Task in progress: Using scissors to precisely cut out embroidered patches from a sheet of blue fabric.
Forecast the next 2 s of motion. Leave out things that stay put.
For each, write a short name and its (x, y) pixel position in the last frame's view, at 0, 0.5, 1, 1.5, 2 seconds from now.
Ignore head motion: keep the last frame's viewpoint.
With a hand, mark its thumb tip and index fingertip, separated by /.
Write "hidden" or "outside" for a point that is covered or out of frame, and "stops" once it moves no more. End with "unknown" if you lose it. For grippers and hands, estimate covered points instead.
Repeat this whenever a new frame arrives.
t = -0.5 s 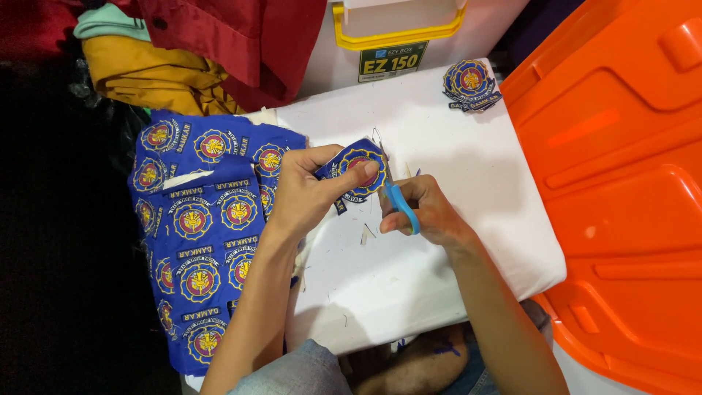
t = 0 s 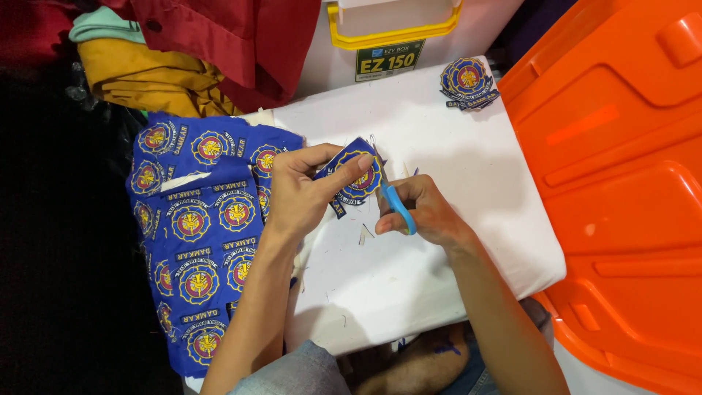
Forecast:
right hand: (374, 226)/(382, 224) (378, 230)/(390, 224) (377, 225)/(392, 225) (379, 222)/(397, 225) (378, 219)/(401, 222)

